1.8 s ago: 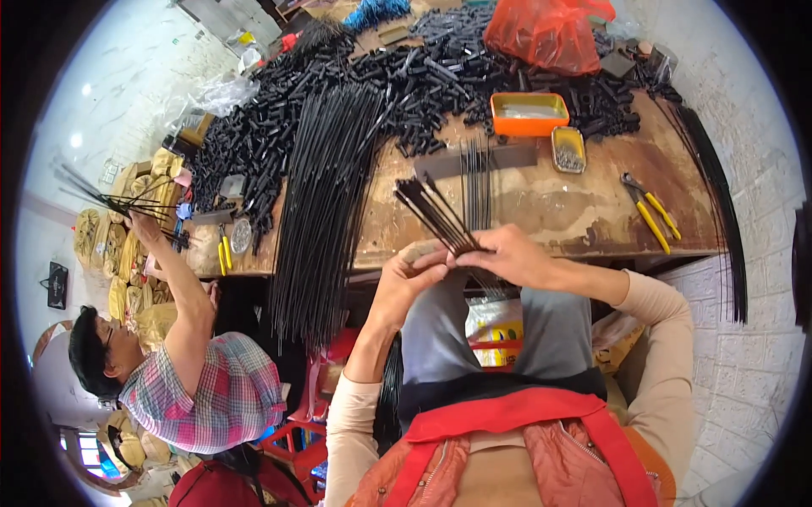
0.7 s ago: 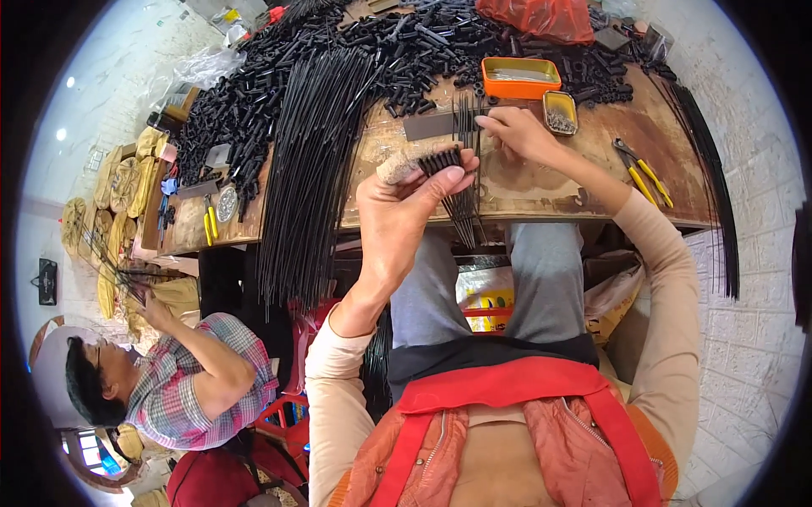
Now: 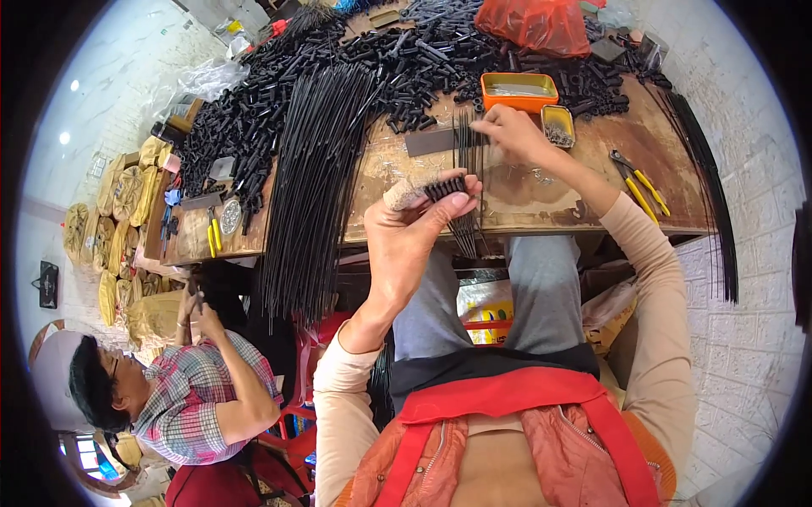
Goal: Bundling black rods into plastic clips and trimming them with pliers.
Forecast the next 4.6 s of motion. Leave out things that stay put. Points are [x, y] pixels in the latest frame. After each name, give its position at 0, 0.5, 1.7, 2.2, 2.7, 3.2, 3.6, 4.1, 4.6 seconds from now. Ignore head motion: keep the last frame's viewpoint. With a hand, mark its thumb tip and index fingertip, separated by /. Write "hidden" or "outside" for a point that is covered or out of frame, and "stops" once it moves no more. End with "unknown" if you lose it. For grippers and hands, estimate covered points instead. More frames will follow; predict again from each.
bundle of black umbrella ribs: [464, 209] [461, 216] [463, 181] [464, 207] [458, 210] [457, 218] [459, 219] stops
thin silver wire: hidden hidden hidden hidden [479, 150] [474, 158] stops
left hand: [461, 200]/[456, 170] [459, 184]/[455, 155] [469, 216]/[465, 169] [469, 192]/[471, 154] [464, 174]/[467, 149] [456, 174]/[461, 154] [458, 179]/[465, 160] [457, 183]/[459, 161] [455, 181]/[458, 157]
right hand: [478, 130]/[490, 140] [479, 222]/[473, 208] [520, 93]/[516, 88] [523, 86]/[519, 84] [525, 169]/[487, 147] [519, 186]/[473, 157] [516, 172]/[485, 153] [509, 189]/[485, 169] [531, 173]/[505, 150]

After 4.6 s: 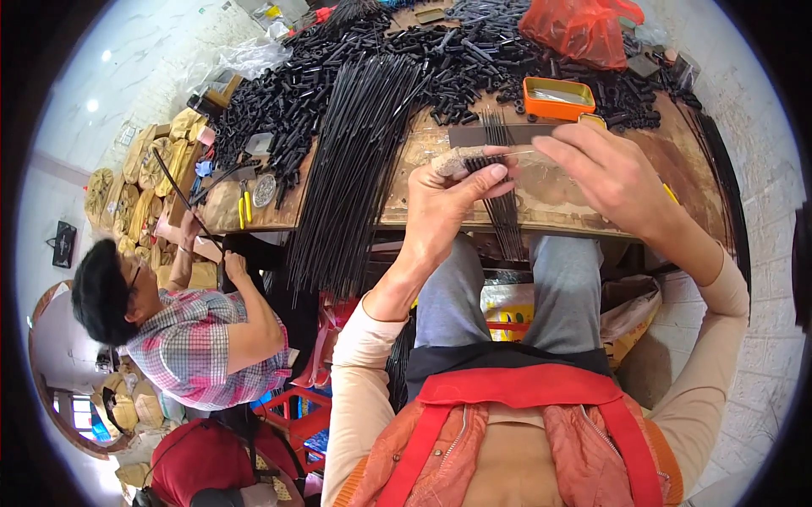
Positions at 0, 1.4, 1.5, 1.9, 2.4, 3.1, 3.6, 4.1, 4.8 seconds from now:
bundle of black umbrella ribs: [502, 208] [500, 210] [500, 210] [500, 205] [505, 212] [504, 191] [505, 183] stops
thin silver wire: [514, 152] [513, 167] [513, 167] [514, 157] [509, 162] [517, 221] [520, 246] [521, 246] [486, 245]
thin silver wire: hidden hidden hidden hidden hidden hidden [555, 99] [516, 115] [511, 117]
left hand: [498, 169]/[501, 149] [499, 181]/[506, 159] [501, 182]/[508, 159] [504, 176]/[512, 155] [513, 183]/[523, 162] [510, 238]/[524, 187] [514, 238]/[533, 189] [514, 233]/[532, 192] [512, 221]/[531, 191]
right hand: [568, 168]/[547, 143] [558, 192]/[537, 166] [558, 192]/[537, 165] [576, 186]/[553, 153] [569, 181]/[552, 159] [561, 129]/[562, 127] [566, 96]/[566, 95] [538, 128]/[533, 121] [536, 129]/[519, 117]

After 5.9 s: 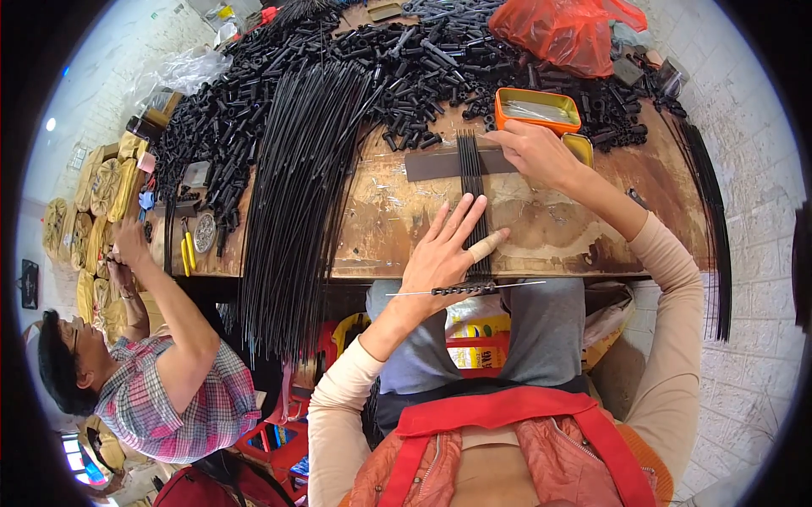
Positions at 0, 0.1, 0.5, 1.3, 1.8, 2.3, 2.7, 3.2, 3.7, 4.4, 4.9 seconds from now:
bundle of black umbrella ribs: [476, 223] [475, 223] [475, 223] hidden hidden [476, 222] [478, 221] [476, 220] [477, 220] [479, 221] [474, 285]
thin silver wire: [466, 288] [467, 288] [474, 288] hidden hidden [514, 280] [520, 275] [524, 282] [517, 274] [507, 262] [464, 424]
thin silver wire: [480, 136] [479, 136] [479, 135] [478, 134] [477, 135] [471, 136] [488, 132] [481, 135] [469, 134] [527, 105] hidden
right hand: [510, 149]/[491, 134] [510, 150]/[491, 135] [501, 142]/[491, 132] [502, 144]/[493, 138] [492, 140]/[488, 133] [492, 140]/[487, 132] [506, 137]/[501, 131] [503, 140]/[498, 135] [486, 139]/[481, 130] [543, 112]/[542, 107] [540, 120]/[541, 117]

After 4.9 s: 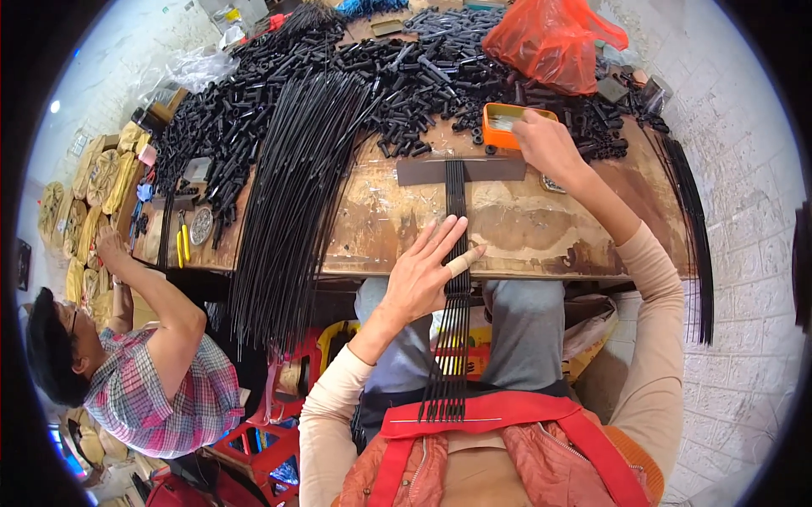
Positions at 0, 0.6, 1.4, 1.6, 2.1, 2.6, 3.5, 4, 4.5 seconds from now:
bundle of black umbrella ribs: [457, 285] [457, 287] [458, 288] [458, 289] [458, 290] [459, 288] [485, 259] [547, 306] [596, 285]
thin silver wire: [510, 124] [467, 174] [456, 155] [455, 155] [452, 156] [448, 155] hidden hidden hidden
right hand: [523, 133]/[524, 131] [488, 185]/[488, 178] [495, 163]/[475, 152] [494, 162]/[475, 153] [478, 156]/[471, 150] [468, 152]/[457, 145] [464, 289]/[457, 287] [680, 121]/[607, 121] [545, 85]/[533, 149]

